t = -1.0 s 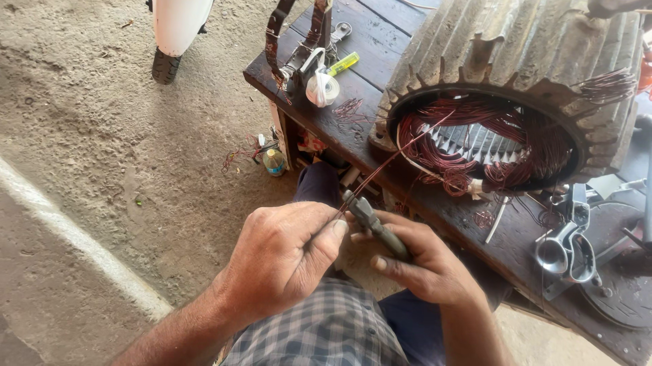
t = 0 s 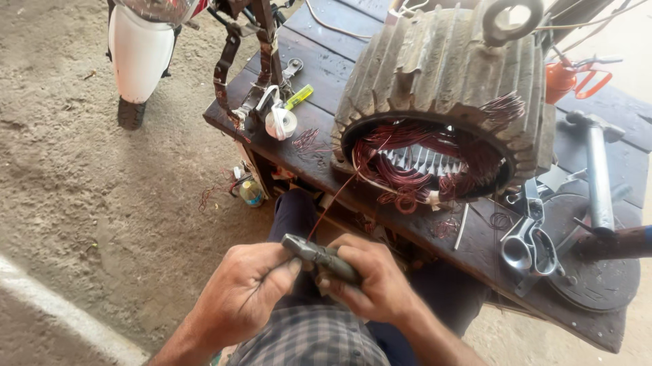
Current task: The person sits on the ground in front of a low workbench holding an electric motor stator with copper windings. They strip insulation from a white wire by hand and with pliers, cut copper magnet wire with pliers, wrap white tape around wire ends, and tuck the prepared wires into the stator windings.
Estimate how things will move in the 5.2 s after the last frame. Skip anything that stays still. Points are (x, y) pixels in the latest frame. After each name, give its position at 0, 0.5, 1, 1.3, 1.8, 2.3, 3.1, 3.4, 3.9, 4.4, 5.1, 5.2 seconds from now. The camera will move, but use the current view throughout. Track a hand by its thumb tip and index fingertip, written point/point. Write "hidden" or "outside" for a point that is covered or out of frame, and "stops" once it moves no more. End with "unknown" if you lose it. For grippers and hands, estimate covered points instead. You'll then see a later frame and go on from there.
dark-handled pliers: (321, 257) (329, 256) (382, 310) (441, 316) (504, 258) (476, 230) stops
large silver scissors: (531, 226) (531, 226) (531, 226) (531, 226) (531, 226) (531, 226) (531, 226) (540, 216) (509, 206) (527, 209) stops
thin white wire sleeve: hidden hidden hidden hidden hidden hidden hidden hidden (546, 203) (546, 203) (529, 262) (510, 232)
long copper lead wires: (331, 203) (338, 199) (338, 190) stops
left hand: (295, 264)/(305, 260) (287, 234)/(297, 222) (292, 190)/(300, 193) (323, 157)/(319, 150) (303, 196)/(297, 173) (364, 267)/(369, 257) (441, 281)/(445, 271) (428, 319)/(429, 311) (427, 332)/(430, 323) (428, 339)/(430, 331) (482, 266)/(487, 249) (496, 243)/(499, 235)
right hand: (320, 285)/(329, 275) (332, 290)/(338, 281) (387, 353)/(380, 346) (429, 351)/(422, 340) (478, 278)/(500, 272) (551, 293)/(550, 275) (531, 276)/(544, 272) (506, 241)/(528, 236) (504, 226)/(512, 215) (517, 235)/(513, 229) (540, 275)/(553, 273) (521, 260)/(534, 260)

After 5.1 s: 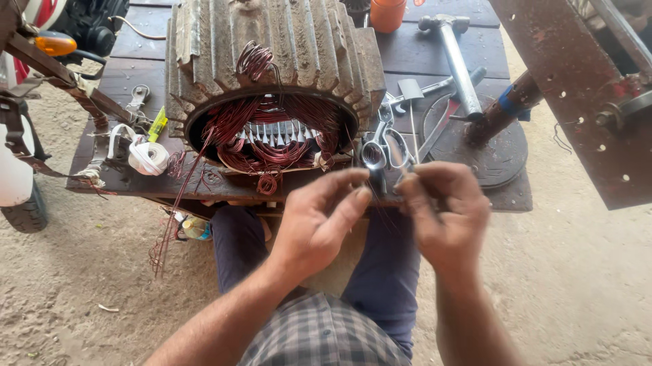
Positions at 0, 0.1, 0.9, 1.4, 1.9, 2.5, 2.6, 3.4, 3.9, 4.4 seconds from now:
large silver scissors: (385, 124) (385, 124) (385, 124) (385, 124) (385, 124) (385, 124) (388, 129) (417, 251) (418, 244) (449, 202)
thin white wire sleeve: (403, 173) (376, 155) (382, 182) (389, 207) (378, 216) (371, 209) (373, 207) (424, 165) (434, 166) (376, 170)
short copper lead wires: hidden hidden (368, 187) (370, 188) (365, 187) (379, 213) (379, 213) (379, 213) hidden hidden
left hand: (359, 198)/(364, 179) (362, 172)/(369, 162) (381, 202)/(386, 185) (377, 200)/(393, 199) (370, 204)/(377, 204) (364, 229)/(369, 233) (366, 229)/(369, 236) (388, 186)/(386, 187) (404, 200)/(402, 171) (395, 196)/(397, 192)
right hand: (413, 180)/(421, 173) (391, 175)/(401, 169) (351, 122)/(362, 116) (349, 120)/(364, 114) (370, 119)/(381, 113) (380, 161)/(390, 148) (379, 153)/(392, 145) (405, 298)/(425, 295) (389, 285)/(419, 288) (415, 233)/(437, 244)

